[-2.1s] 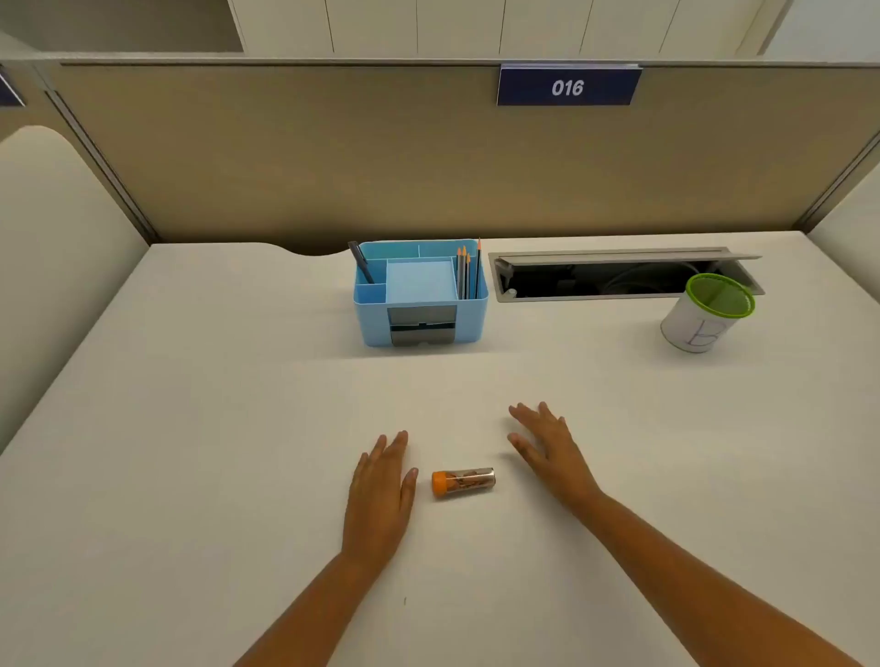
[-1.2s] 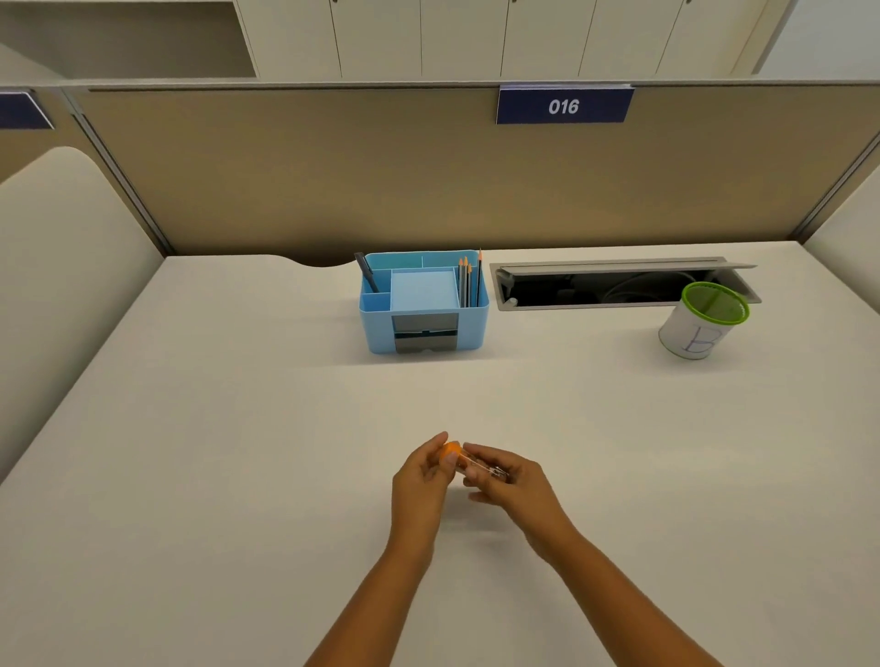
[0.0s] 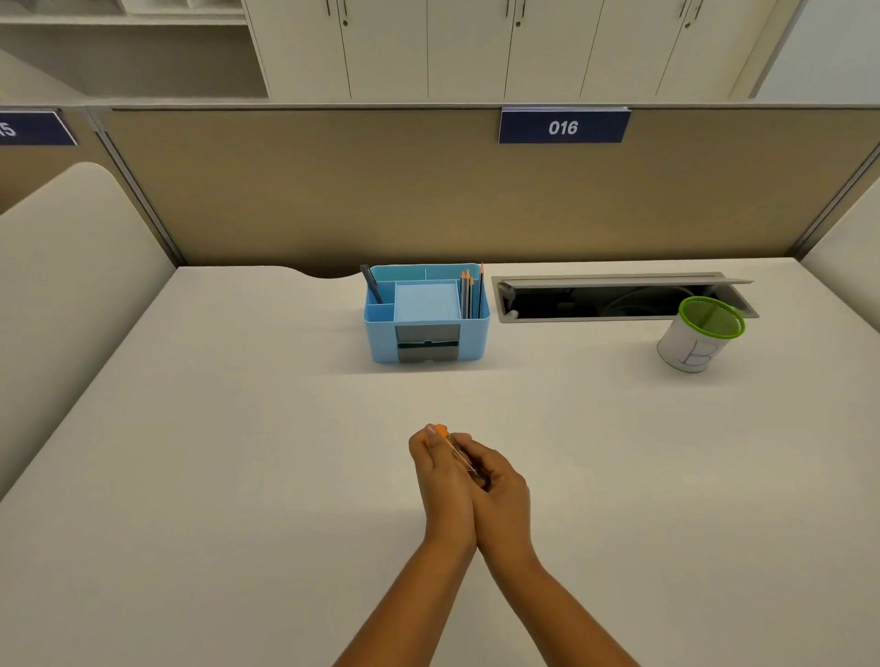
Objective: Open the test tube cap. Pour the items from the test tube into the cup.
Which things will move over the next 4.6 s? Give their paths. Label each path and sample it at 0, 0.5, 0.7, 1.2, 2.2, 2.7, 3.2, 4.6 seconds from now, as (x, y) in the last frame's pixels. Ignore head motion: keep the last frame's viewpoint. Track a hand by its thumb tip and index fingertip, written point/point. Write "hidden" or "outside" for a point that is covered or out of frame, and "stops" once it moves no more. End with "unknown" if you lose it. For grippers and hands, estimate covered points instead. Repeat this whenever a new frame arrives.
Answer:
clear test tube: (463, 458) (465, 457) (463, 458) (471, 461) (489, 450) (523, 458) (534, 453) (736, 326)
orange cap: (440, 430) (440, 430) (436, 430) (438, 427) (441, 420) (424, 466) (441, 478) (442, 480)
left hand: (436, 426)/(459, 428) (437, 427)/(462, 429) (433, 426)/(462, 430) (440, 421)/(460, 427) (426, 414)/(446, 408) (436, 460)/(434, 461) (453, 488)/(440, 476) (465, 467)/(433, 479)
right hand: (444, 463)/(448, 439) (446, 463)/(448, 439) (444, 465)/(447, 438) (450, 468)/(456, 442) (479, 460)/(488, 432) (529, 465)/(513, 443) (541, 458)/(528, 437) (744, 320)/(751, 331)

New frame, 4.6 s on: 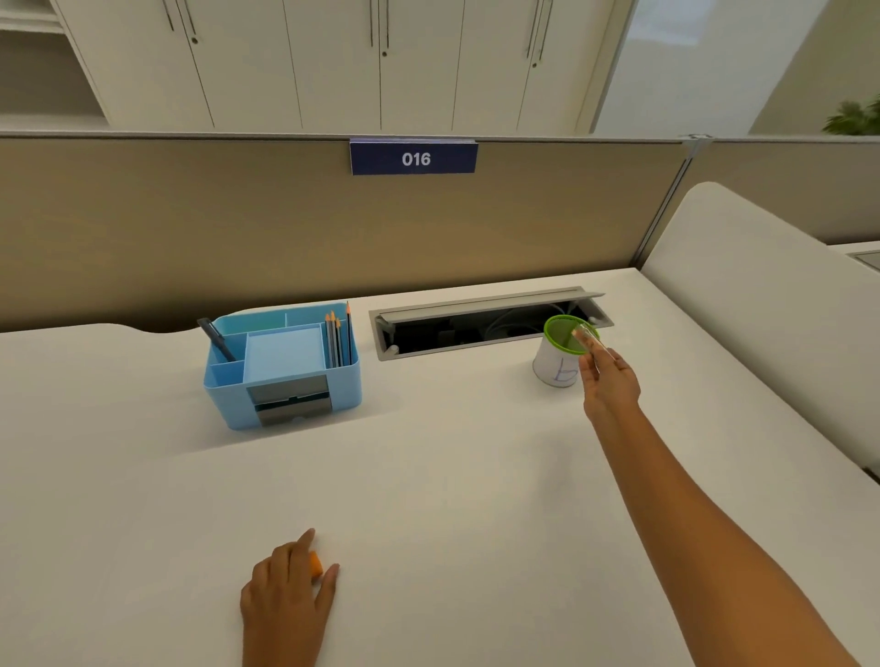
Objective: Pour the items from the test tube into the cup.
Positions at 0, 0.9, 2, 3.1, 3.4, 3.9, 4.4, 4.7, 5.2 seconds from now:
clear test tube: (590, 344) (601, 336) (602, 318) (600, 317) (599, 304) (596, 297) (591, 295) (592, 288) (574, 321)
right hand: (594, 339)/(602, 347) (595, 338)/(620, 337) (598, 321)/(608, 311) (594, 312)/(601, 306) (593, 307)/(608, 293) (592, 303)/(604, 293) (591, 302)/(598, 292) (591, 293)/(600, 283) (566, 326)/(574, 312)

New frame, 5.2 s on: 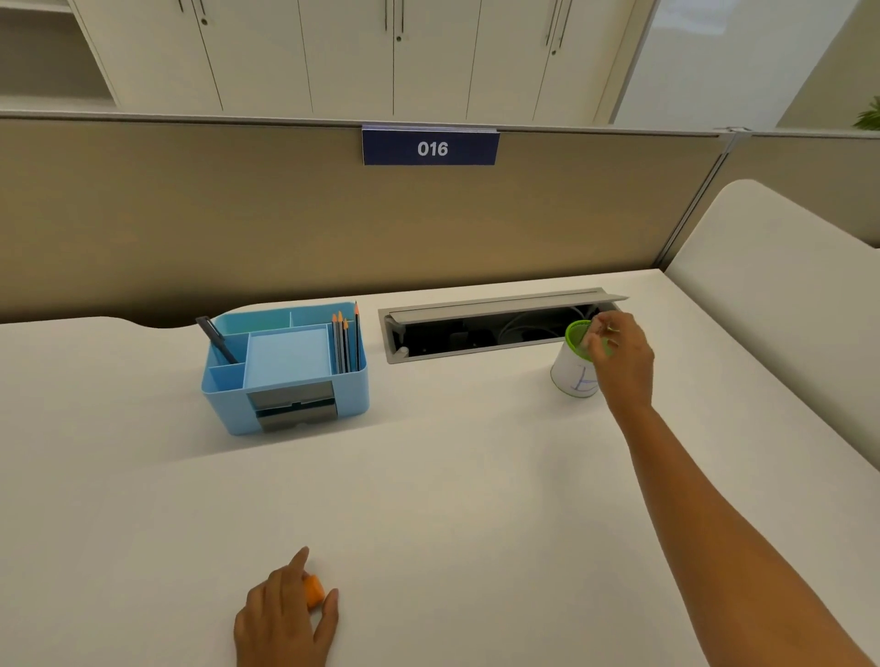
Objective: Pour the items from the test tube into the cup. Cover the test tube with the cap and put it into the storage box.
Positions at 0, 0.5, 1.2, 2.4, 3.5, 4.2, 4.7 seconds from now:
clear test tube: (600, 330) (631, 291) (619, 304) (622, 318) (351, 526) (331, 529) (320, 547)
orange cap: (312, 591) (312, 588) (312, 591) (312, 592) (285, 514) (281, 515) (279, 519)
left hand: (346, 559)/(309, 579) (348, 555)/(309, 578) (348, 553)/(311, 578) (349, 558)/(312, 587) (256, 503)/(269, 495) (261, 505)/(261, 498) (259, 505)/(268, 501)
right hand: (591, 335)/(600, 320) (630, 296)/(637, 280) (617, 310)/(636, 277) (616, 324)/(626, 298) (365, 534)/(382, 504) (331, 539)/(353, 525) (314, 571)/(320, 556)

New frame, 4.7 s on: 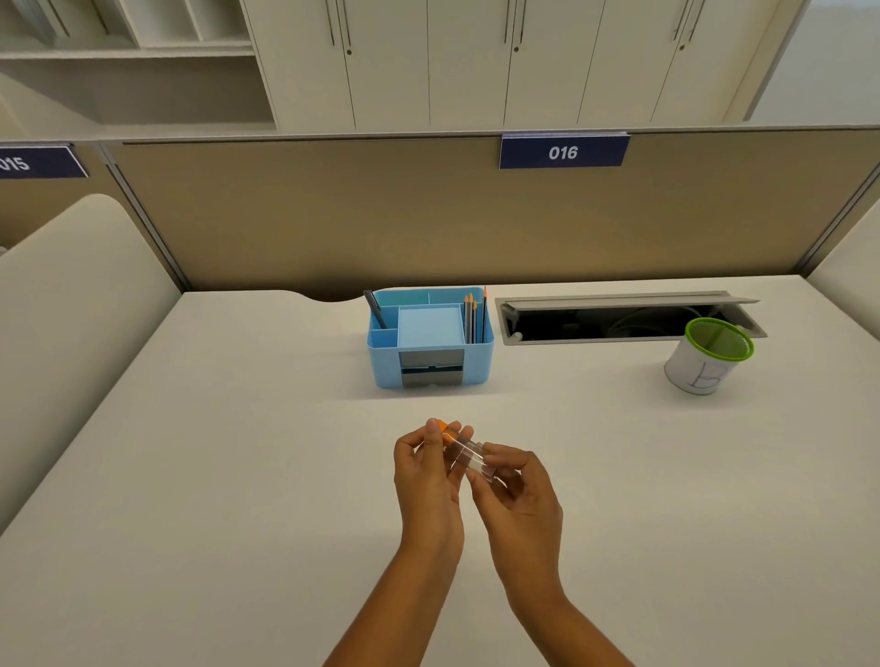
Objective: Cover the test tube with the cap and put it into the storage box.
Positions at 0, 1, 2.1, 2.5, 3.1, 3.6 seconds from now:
clear test tube: (476, 458) (466, 460) (464, 486) (449, 405) (438, 331) (442, 337)
orange cap: (445, 433) (432, 459) (435, 485) (420, 406) (412, 331) (415, 337)
left hand: (432, 420)/(438, 420) (432, 447)/(435, 455) (430, 510)/(430, 480) (408, 433)/(405, 403) (408, 359)/(396, 328) (411, 361)/(399, 329)
right hand: (469, 476)/(479, 461) (471, 456)/(489, 446) (487, 481)/(488, 479) (478, 401)/(470, 404) (457, 337)/(462, 324) (457, 341)/(465, 328)

